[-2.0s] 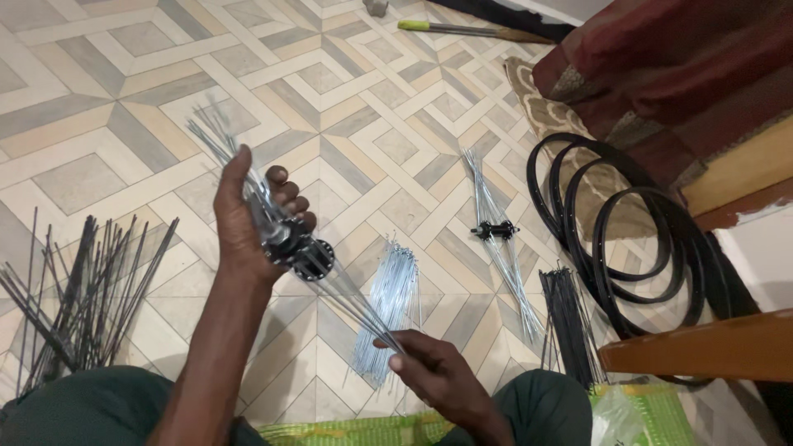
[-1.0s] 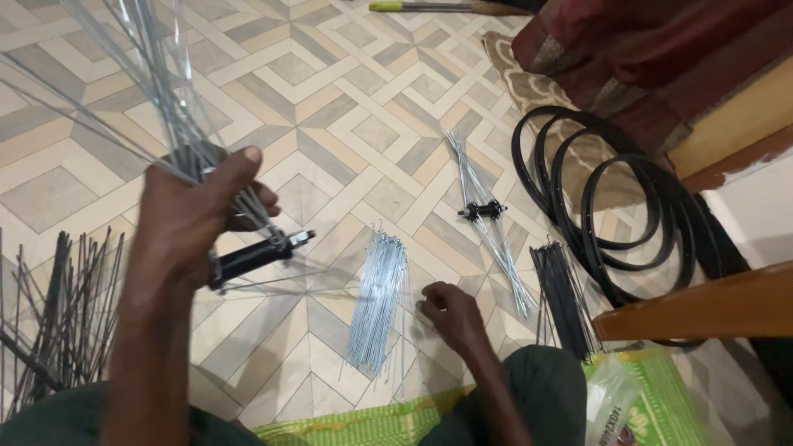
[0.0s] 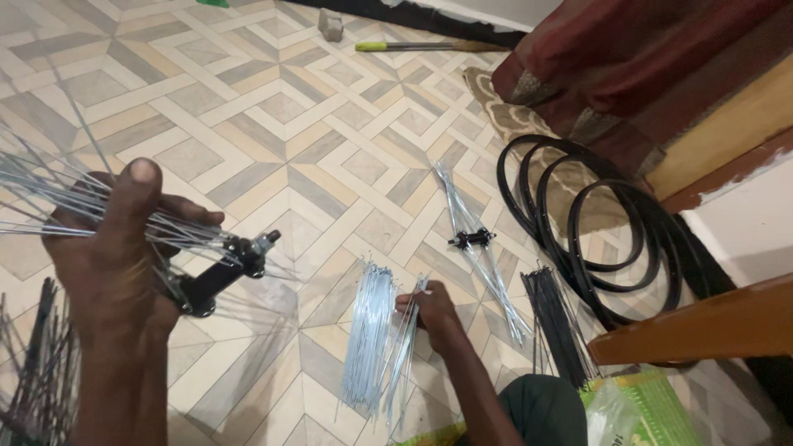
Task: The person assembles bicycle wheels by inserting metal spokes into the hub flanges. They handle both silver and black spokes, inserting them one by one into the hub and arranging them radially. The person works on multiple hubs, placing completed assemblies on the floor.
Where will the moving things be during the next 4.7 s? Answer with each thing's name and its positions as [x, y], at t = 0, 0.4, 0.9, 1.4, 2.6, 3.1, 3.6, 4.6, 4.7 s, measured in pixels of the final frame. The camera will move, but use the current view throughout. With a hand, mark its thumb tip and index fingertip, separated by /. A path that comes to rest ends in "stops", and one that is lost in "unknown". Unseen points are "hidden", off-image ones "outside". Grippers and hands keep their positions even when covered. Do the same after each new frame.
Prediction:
black hub with silver spokes: [221, 275] [230, 260] [262, 251] [286, 259] [299, 260] [317, 266] [321, 266] stops
handful of silver spokes: [406, 334] [413, 337] [445, 327] [422, 355] [398, 373] [459, 280] [444, 280] stops
left hand: [147, 167]/[143, 189] [133, 188]/[132, 188] [156, 207]/[162, 208] [184, 216]/[192, 215] [197, 229]/[210, 228] [226, 225]/[237, 225] [230, 225]/[244, 224] [236, 226]/[249, 225] [238, 225]/[249, 225]
right hand: [414, 289]/[415, 288] [425, 290]/[424, 293] [455, 291]/[450, 286] [420, 338]/[412, 331] [391, 363]/[394, 338] [441, 273]/[444, 257] [418, 275]/[423, 265] [430, 274]/[438, 260] [428, 277]/[435, 260]

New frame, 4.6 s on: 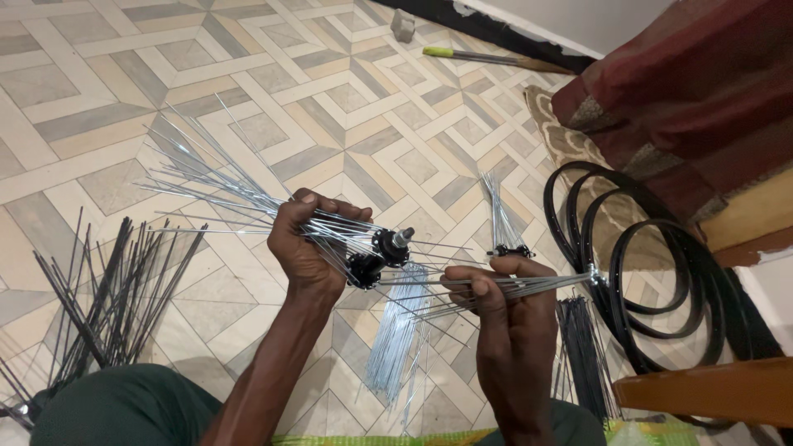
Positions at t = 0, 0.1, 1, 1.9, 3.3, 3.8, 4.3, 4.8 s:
black hub with silver spokes: [375, 256] [375, 257] [371, 258] [381, 271] [374, 292] [376, 291] [379, 292] [383, 301]
handful of silver spokes: [498, 289] [498, 289] [457, 333] [575, 284] [623, 263] [575, 267] [580, 267] [524, 257]
left hand: [307, 200]/[318, 202] [308, 200]/[317, 201] [304, 194]/[314, 198] [326, 199]/[333, 204] [350, 187]/[359, 211] [355, 188]/[364, 212] [355, 190]/[364, 213] [370, 198]/[375, 222]
right hand: [487, 278]/[494, 265] [484, 280]/[492, 265] [437, 352]/[433, 343] [562, 266]/[562, 259] [605, 255]/[609, 244] [565, 270]/[568, 253] [569, 266]/[571, 255] [518, 267]/[513, 244]

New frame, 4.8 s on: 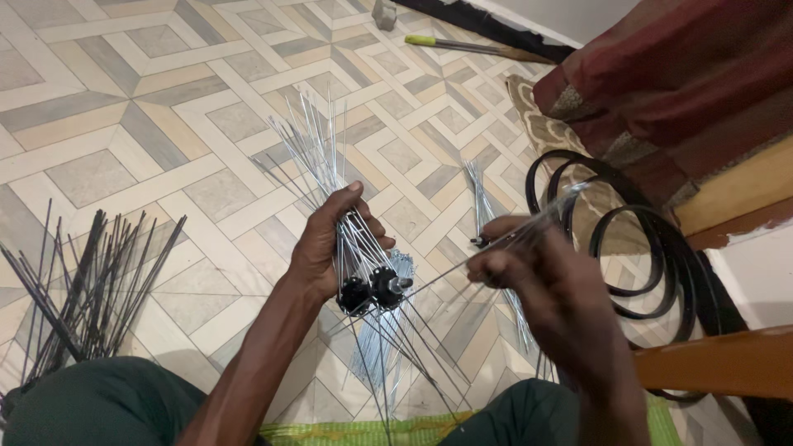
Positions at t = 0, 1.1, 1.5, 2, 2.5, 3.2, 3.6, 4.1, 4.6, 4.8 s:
black hub with silver spokes: [369, 289] [371, 291] [370, 285] [373, 278] [375, 262] [378, 263] [452, 267] [559, 255] [550, 257] [522, 230]
handful of silver spokes: [508, 240] [459, 244] [502, 251] [459, 275] [516, 282] hidden hidden hidden hidden hidden
left hand: [355, 186]/[360, 209] [355, 185]/[358, 207] [348, 182]/[357, 207] [337, 182]/[348, 204] [317, 179]/[326, 191] [320, 175]/[332, 189] [445, 161]/[445, 178] [582, 173]/[566, 192] [567, 187]/[551, 204] [533, 156]/[521, 171]
right hand: [502, 250]/[497, 228] [461, 261]/[457, 242] [486, 245]/[489, 230] [450, 286]/[447, 274] [510, 256]/[535, 246] [401, 303]/[446, 250] [450, 328]/[470, 245] [570, 285]/[481, 240] [556, 294]/[474, 257] [455, 332]/[428, 315]

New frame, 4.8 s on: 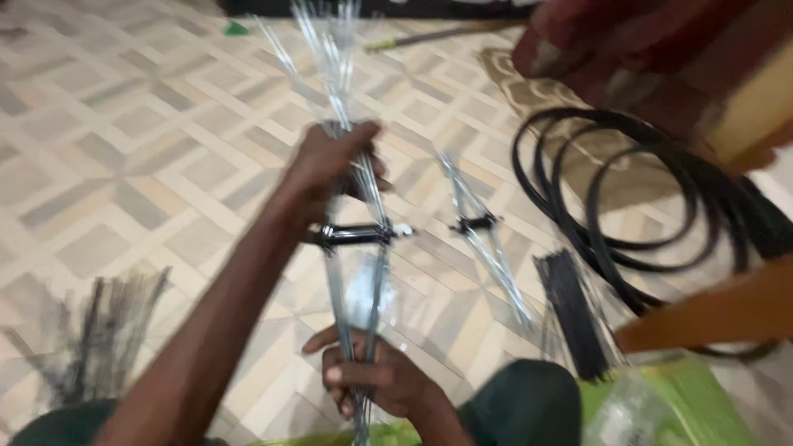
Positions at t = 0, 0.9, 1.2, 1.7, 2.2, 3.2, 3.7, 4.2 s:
black hub with silver spokes: [356, 234] [383, 216] [389, 215] [388, 219] [417, 228] [419, 241] stops
left hand: [377, 126]/[374, 149] [376, 161]/[373, 162] [391, 162]/[383, 167] [391, 162]/[365, 157] [353, 232]/[355, 232] outside outside outside
right hand: [332, 372]/[310, 352] [415, 303]/[406, 300] [417, 295]/[408, 295] [412, 319]/[426, 291] [424, 309]/[443, 284] outside/[297, 435] outside outside

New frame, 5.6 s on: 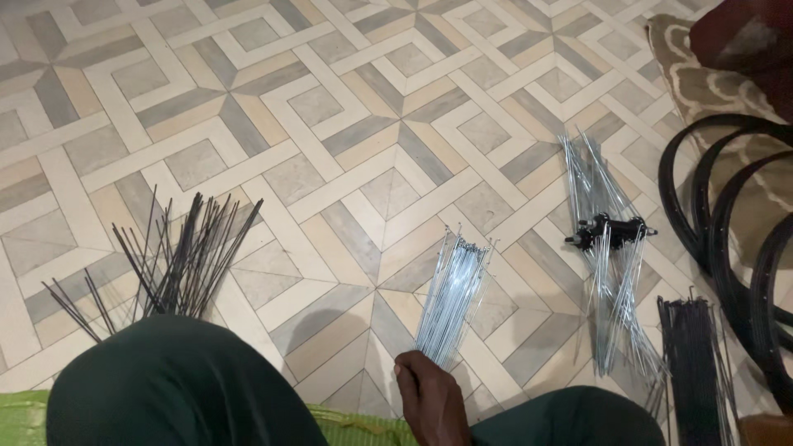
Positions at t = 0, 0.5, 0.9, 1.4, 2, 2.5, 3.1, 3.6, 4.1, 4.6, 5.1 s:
large hub with black spokes: hidden [233, 223] [273, 186] [273, 186] [253, 181] [271, 100] [390, 223] [394, 181] [430, 167] [384, 176] [418, 160]
slim hub with black spokes: hidden [249, 264] [259, 180] stops
left hand: [231, 317]/[201, 301] [273, 270]/[227, 233] [269, 202]/[251, 173] [303, 220]/[222, 188] [266, 207]/[237, 194] [274, 139]/[241, 101] [353, 217]/[347, 175] [349, 194]/[354, 148] [367, 98]/[354, 134] [308, 156]/[404, 161] [406, 59]/[414, 78]
right hand: [399, 366]/[401, 365] [400, 373]/[402, 375] [409, 368]/[410, 370] [403, 365]/[403, 361] [388, 361]/[390, 356] [396, 357]/[395, 346] [347, 277]/[445, 158] [379, 298]/[389, 252] [514, 321]/[528, 216] [445, 347]/[455, 286] [401, 344]/[404, 302]

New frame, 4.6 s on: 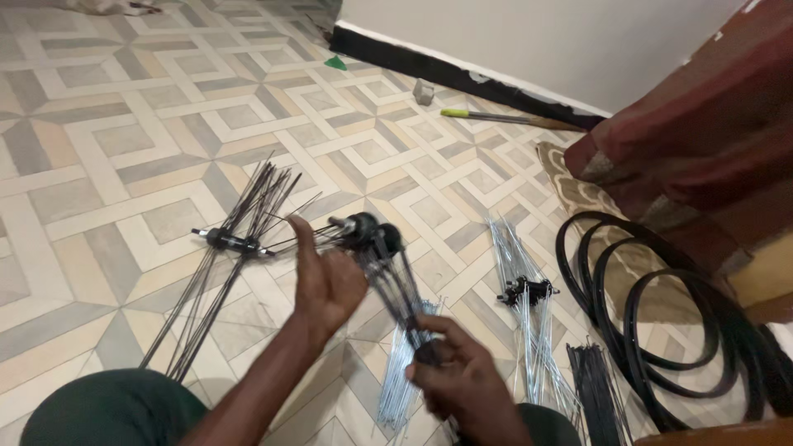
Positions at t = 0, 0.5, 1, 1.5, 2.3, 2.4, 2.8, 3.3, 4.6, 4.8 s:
large hub with black spokes: [370, 237] [395, 226] [347, 213] [345, 213] [370, 239] [364, 236] [362, 233] [353, 234] stops
left hand: [297, 222]/[370, 229] [383, 160]/[383, 171] [326, 155]/[327, 169] [324, 159]/[324, 167] [340, 175]/[337, 190] [333, 172]/[331, 187] [328, 175]/[326, 187] [319, 169]/[320, 183] [319, 175]/[319, 187] [313, 176]/[315, 186]
right hand: [411, 374]/[413, 328] [370, 381]/[370, 346] [391, 355]/[396, 334] [431, 387]/[416, 347] [414, 219]/[450, 189] [439, 212]/[487, 180] [437, 185]/[447, 175] [388, 278]/[407, 242] [388, 343]/[405, 303] [390, 374]/[412, 313]

